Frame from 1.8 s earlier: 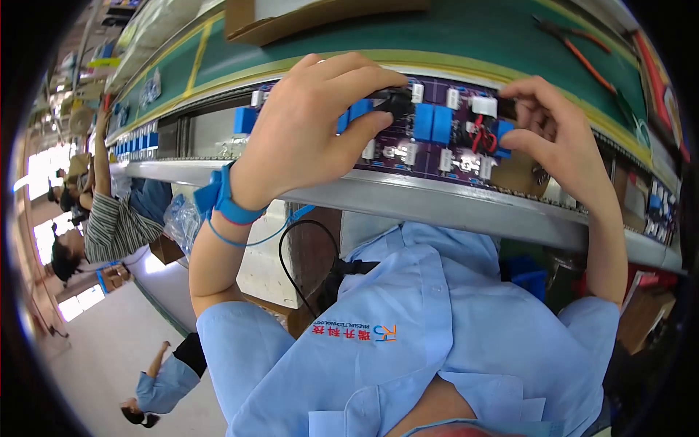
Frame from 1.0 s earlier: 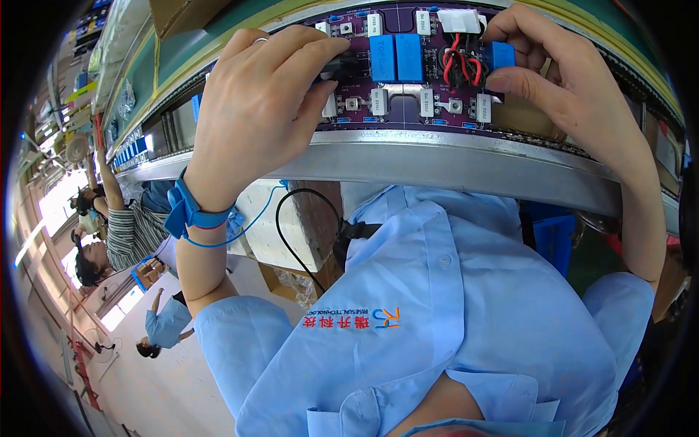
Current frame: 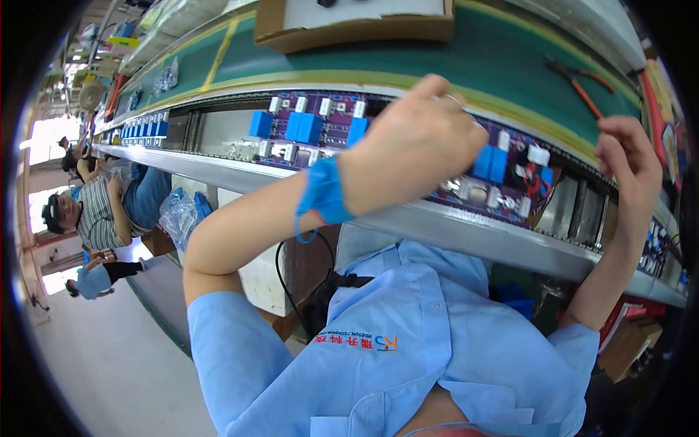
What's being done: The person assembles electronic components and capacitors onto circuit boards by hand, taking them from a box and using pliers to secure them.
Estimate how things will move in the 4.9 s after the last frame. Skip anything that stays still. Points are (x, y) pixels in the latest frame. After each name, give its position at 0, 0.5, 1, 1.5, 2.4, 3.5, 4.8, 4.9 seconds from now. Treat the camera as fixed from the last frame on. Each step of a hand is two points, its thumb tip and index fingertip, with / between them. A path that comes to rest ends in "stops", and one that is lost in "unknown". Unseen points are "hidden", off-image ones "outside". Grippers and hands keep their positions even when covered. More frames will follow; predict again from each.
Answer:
purple circuit board with blue capacitors: (489, 172) (514, 170) (579, 190) (623, 218) (645, 235) stops
black wired component with white connector: (441, 146) (475, 151) (475, 151) hidden hidden hidden hidden hidden
black wired component with white connector: hidden hidden outside outside (433, 129) (306, 116) (333, 136) (339, 135)
left hand: (449, 161)/(460, 145) outside outside outside (378, 176)/(370, 156) (296, 130)/(306, 105) (300, 127)/(318, 121) (313, 127)/(326, 124)
right hand: (603, 136)/(600, 122) (439, 228)/(413, 202) (528, 214)/(526, 199) (588, 221)/(589, 207) (435, 173)/(414, 155) (422, 115)/(411, 75) (438, 146)/(443, 115) (438, 142)/(444, 112)

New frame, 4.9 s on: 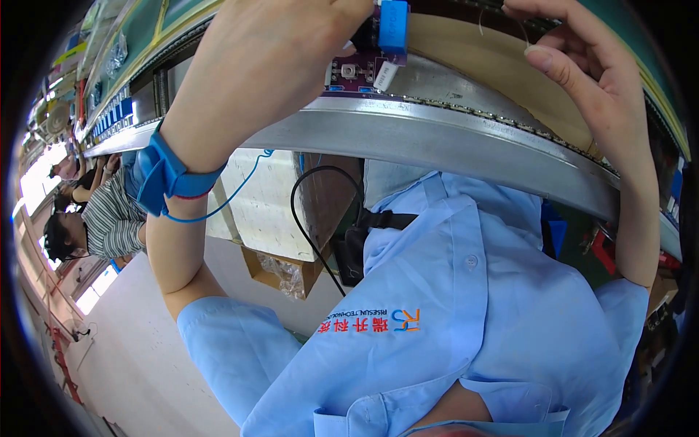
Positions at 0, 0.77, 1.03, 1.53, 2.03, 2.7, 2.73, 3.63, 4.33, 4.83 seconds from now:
purple circuit board with blue capacitors: (352, 57) (519, 46) (553, 88) (553, 88) (553, 88) (553, 88) (553, 88) (553, 88) (514, 69) (522, 70)
black wired component with white connector: (364, 33) (555, 62) (610, 92) stops
black wired component with white connector: hidden hidden hidden outside hidden hidden hidden (519, 44) (514, 47) (536, 61)
left hand: (318, 26)/(340, 19) (599, 116)/(617, 98) unknown

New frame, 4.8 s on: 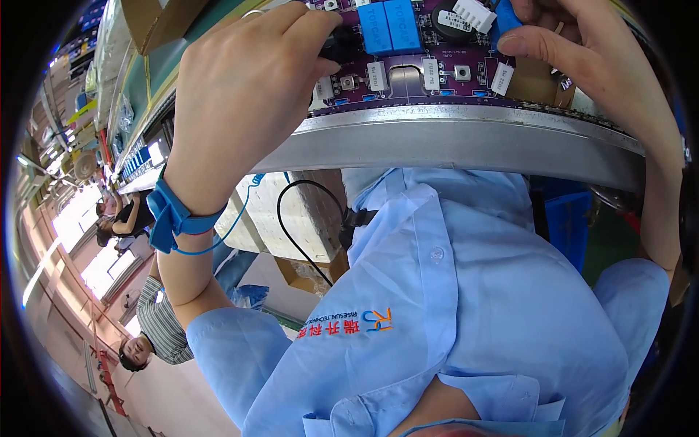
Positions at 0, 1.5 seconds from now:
purple circuit board with blue capacitors: (393, 46) (618, 74)
right hand: (561, 48)/(578, 42) (553, 92)/(524, 53)

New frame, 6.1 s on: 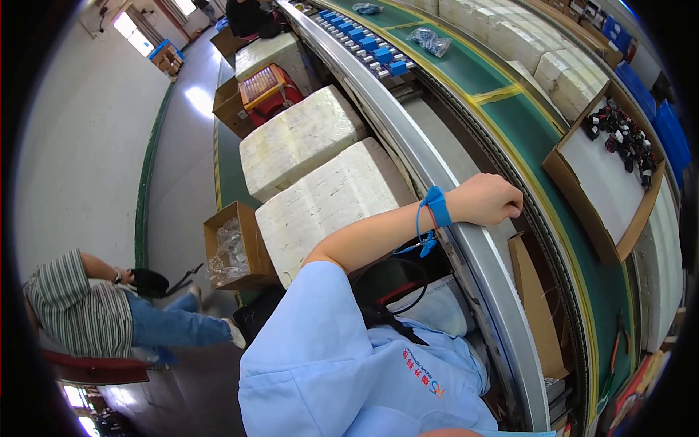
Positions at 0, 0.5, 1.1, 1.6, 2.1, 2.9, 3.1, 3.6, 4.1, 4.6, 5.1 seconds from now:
purple circuit board with blue capacitors: (386, 60) (386, 60) (371, 75) (464, 172) (530, 267) (532, 258) (532, 258) (536, 281) (540, 305) (538, 314) (544, 322)
black wired component with white connector: hidden hidden hidden (619, 187) (652, 272) (609, 318) (603, 333) (620, 336) (592, 344) (574, 344) (573, 350)
left hand: (511, 213)/(509, 211) (340, 60)/(341, 55) (331, 70)/(337, 53) (415, 147)/(439, 123) (531, 243)/(550, 231) (568, 304)/(572, 298) (570, 333)/(564, 327) (590, 321)/(600, 316) (566, 322)/(584, 320) (556, 320)/(570, 327) (557, 322)/(570, 330)

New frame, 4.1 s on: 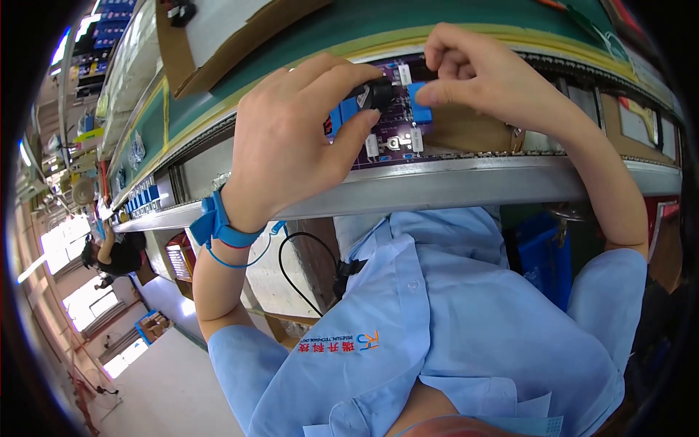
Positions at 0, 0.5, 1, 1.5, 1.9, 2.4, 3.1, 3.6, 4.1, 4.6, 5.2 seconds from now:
purple circuit board with blue capacitors: (366, 115) (379, 119) (387, 118) (405, 122) (428, 124) (348, 118) (358, 138) stops
black wired component with white connector: (375, 95) (407, 104) (417, 109) (431, 111) (411, 106) (369, 99) stops
black wired component with white connector: hidden hidden hidden hidden hidden (177, 9) (179, 4) (308, 81) (342, 68) outside (400, 105)
left hand: (358, 113)/(369, 73) (368, 115)/(396, 87) (370, 115)/(400, 89) (399, 122)/(406, 92) (413, 112)/(423, 81) (168, 12)/(178, 1) (153, 23)/(161, 12) (304, 117)/(301, 64) (312, 123)/(320, 111) (334, 21)/outside (390, 115)/(413, 83)
right hand: (421, 98)/(437, 76) (421, 96)/(438, 94) (424, 97)/(442, 94) (428, 99)/(447, 102) (451, 101)/(469, 95) (436, 111)/(454, 103) outside (349, 106)/(306, 62) (390, 82)/(334, 45) outside (543, 86)/(540, 61)

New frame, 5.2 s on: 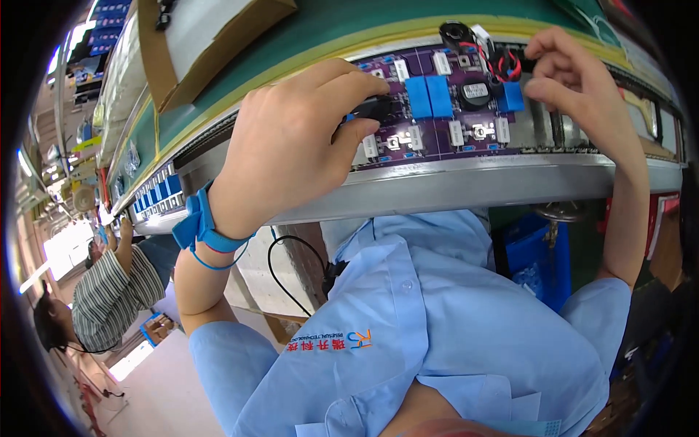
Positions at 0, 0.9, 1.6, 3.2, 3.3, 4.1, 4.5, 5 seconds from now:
purple circuit board with blue capacitors: (429, 106) (458, 111) (471, 109) (498, 102) (508, 102) (509, 109) stops
purple circuit board with blue capacitors: (162, 191) hidden hidden hidden hidden (225, 159) (237, 151) (261, 144)
black wired component with white connector: (374, 109) (415, 106) (431, 101) (483, 105) (499, 103) (459, 110) hidden hidden
left hand: (365, 120)/(384, 86) (387, 111)/(415, 93) (410, 108)/(435, 87) (463, 124)/(468, 82) (470, 121)/(476, 75) (201, 209)/(188, 202) (210, 201)/(193, 194) (242, 201)/(214, 183)
right hand: (531, 81)/(528, 54) (519, 92)/(541, 80) (531, 85)/(547, 76) (566, 96)/(575, 88) (567, 96)/(570, 84) outside outside outside

